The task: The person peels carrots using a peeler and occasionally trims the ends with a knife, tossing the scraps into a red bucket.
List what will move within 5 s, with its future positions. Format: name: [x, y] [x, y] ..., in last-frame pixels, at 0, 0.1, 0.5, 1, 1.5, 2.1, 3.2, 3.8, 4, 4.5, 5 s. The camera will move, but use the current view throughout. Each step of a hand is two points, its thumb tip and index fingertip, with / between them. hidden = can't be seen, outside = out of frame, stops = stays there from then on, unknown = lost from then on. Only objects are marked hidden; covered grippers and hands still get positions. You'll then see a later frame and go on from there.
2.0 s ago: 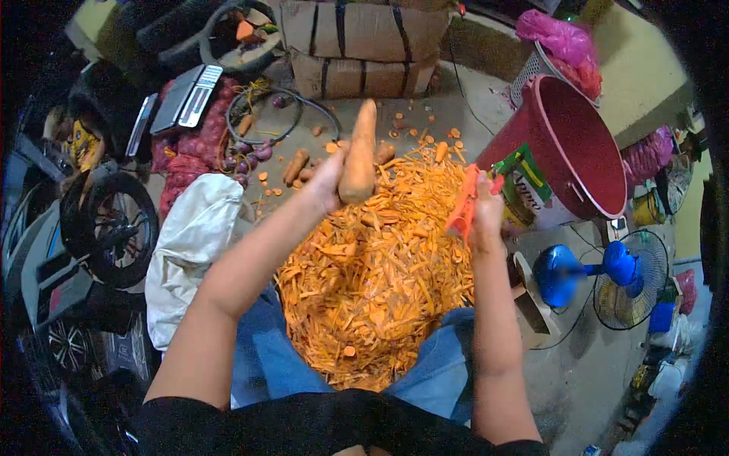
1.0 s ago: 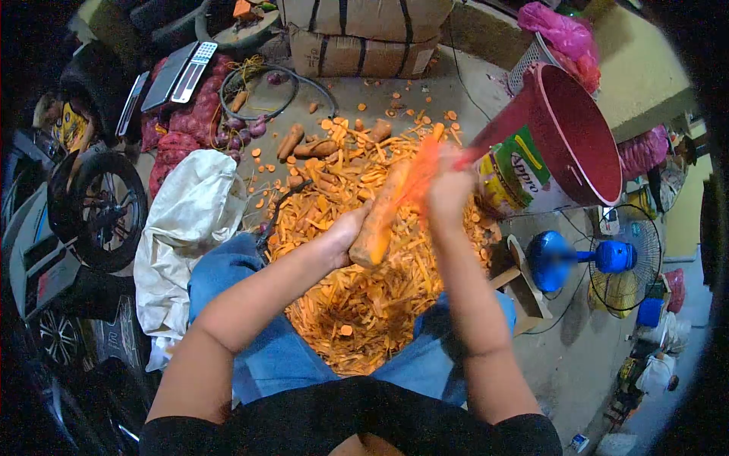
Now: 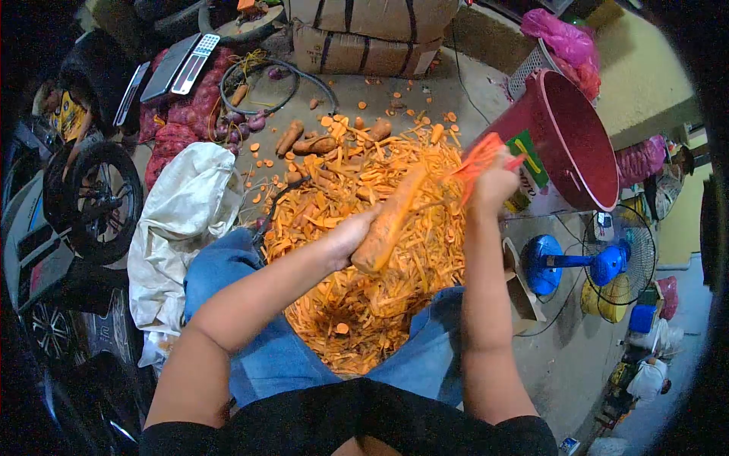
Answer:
large carrot: [390, 220] [380, 216] [398, 232] [400, 228] [387, 230] [390, 224] [380, 216] [376, 233] [397, 228] [388, 236] [371, 236]
orange plastic peeler: [476, 163] [401, 193] [482, 160] [473, 155] [496, 163] [483, 156] [462, 157] [384, 189] [487, 162] [449, 157] [397, 186]
red-handled knife: [515, 162] [451, 174] [516, 162] [505, 153] [531, 168] [530, 156] [509, 152] [426, 165] [516, 165] [484, 149] [433, 172]
left hand: [382, 210]/[398, 218] [376, 201]/[395, 210] [386, 215]/[402, 229] [389, 210]/[405, 224] [378, 214]/[394, 234] [377, 203]/[400, 228] [367, 196]/[391, 211] [370, 176]/[395, 186] [389, 200]/[406, 218] [391, 214]/[406, 227] [377, 202]/[396, 213]
right hand: [502, 147]/[490, 154] [437, 162]/[429, 169] [511, 148]/[502, 154] [495, 139]/[487, 148] [519, 154]/[506, 160] [511, 141]/[504, 142] [490, 140]/[482, 146] [423, 151]/[418, 162] [510, 152]/[505, 156] [472, 142]/[467, 147] [425, 158]/[422, 168]

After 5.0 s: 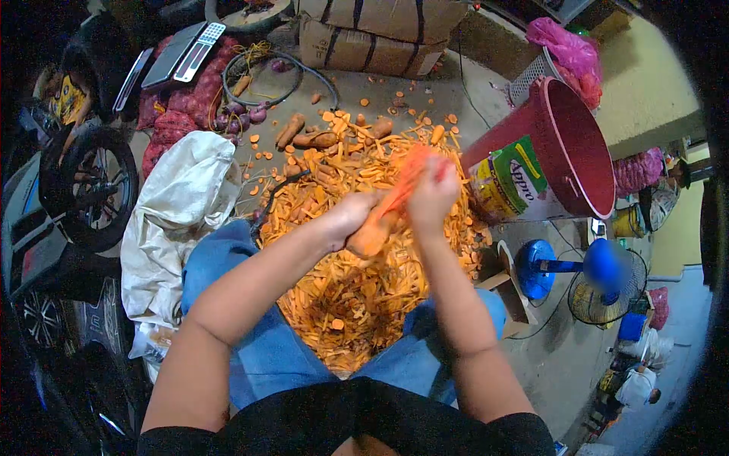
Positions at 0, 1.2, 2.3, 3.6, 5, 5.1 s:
large carrot: [375, 231] [390, 230] [388, 228] [396, 221] [386, 239] [391, 230]
orange plastic peeler: [403, 182] [445, 168] [428, 170] [479, 165] [424, 181] [469, 165]
red-handled knife: [440, 170] [482, 160] [467, 161] [514, 168] [463, 167] [501, 162]
left hand: [383, 197]/[401, 210] [393, 205]/[405, 216] [383, 204]/[400, 213] [389, 206]/[404, 221] [384, 216]/[398, 221] [383, 221]/[397, 224]
right hand: [433, 156]/[429, 165] [472, 150]/[465, 156] [459, 147]/[455, 152] [506, 155]/[496, 158] [465, 151]/[460, 156] [491, 156]/[486, 162]

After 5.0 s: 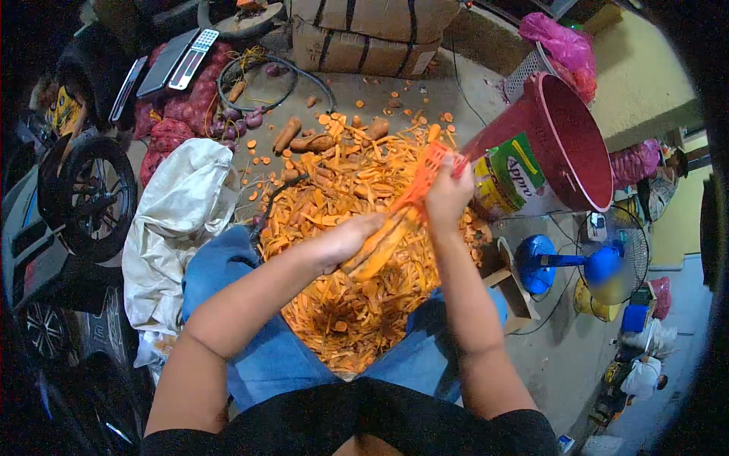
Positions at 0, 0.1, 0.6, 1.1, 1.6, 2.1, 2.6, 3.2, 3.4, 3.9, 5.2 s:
large carrot: [386, 241] [391, 232] [391, 241] [379, 225] [349, 153] [344, 153] [343, 136] [391, 156] [392, 159] [365, 132] [363, 167]
orange plastic peeler: [421, 182] [466, 164] [488, 167] [475, 159] [396, 218] [397, 232] [383, 222] [416, 189] [420, 187] [389, 208] [401, 200]
red-handled knife: [460, 166] [498, 160] [521, 168] [514, 162] [411, 182] [373, 209] [399, 175] [450, 145] [451, 139] [381, 168] [397, 162]
left hand: [383, 218]/[398, 222] [382, 223]/[397, 225] [381, 231]/[396, 229] [377, 217]/[389, 220] [338, 146]/[356, 153] [334, 139]/[356, 148] [358, 151]/[354, 119] [365, 179]/[377, 171] [370, 196]/[372, 190] [367, 173]/[361, 168] [381, 179]/[380, 171]
right hand: [461, 151]/[456, 156] [487, 155]/[483, 160] [510, 156]/[500, 160] [504, 148]/[497, 152] [398, 180]/[397, 184] [377, 207]/[389, 197] [375, 187]/[371, 182] [424, 156]/[422, 142] [428, 152]/[423, 133] [395, 179]/[394, 163] [412, 172]/[411, 154]

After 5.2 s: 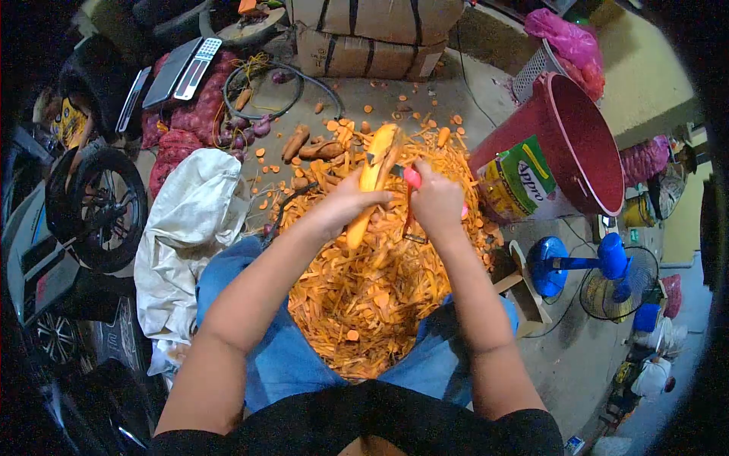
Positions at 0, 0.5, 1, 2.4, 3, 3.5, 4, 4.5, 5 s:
large carrot: [371, 182] [375, 188] [380, 180] [368, 190] [369, 186] [379, 190] [395, 213] [391, 202] [365, 207]
orange plastic peeler: [410, 213] [415, 219] [403, 222] [431, 206] [420, 218] [423, 230] [424, 237] [386, 243] [394, 222]
red-handled knife: [406, 174] [405, 177] [401, 180] [442, 174] [427, 187] [420, 201] [426, 201] [418, 197] [413, 194]
left hand: [389, 196]/[388, 185] [384, 213]/[372, 197] [379, 210]/[366, 193] [376, 223]/[370, 187] [385, 202]/[382, 177] [394, 211]/[389, 199] [402, 237]/[395, 222] [396, 224]/[392, 194] [343, 152]/[373, 163]
right hand: [422, 185]/[420, 167] [424, 187]/[425, 177] [415, 191]/[420, 187] [438, 183]/[442, 177] [423, 192]/[425, 179] [418, 198]/[417, 181] [412, 197]/[410, 183] [369, 210]/[369, 207] [398, 194]/[397, 201]

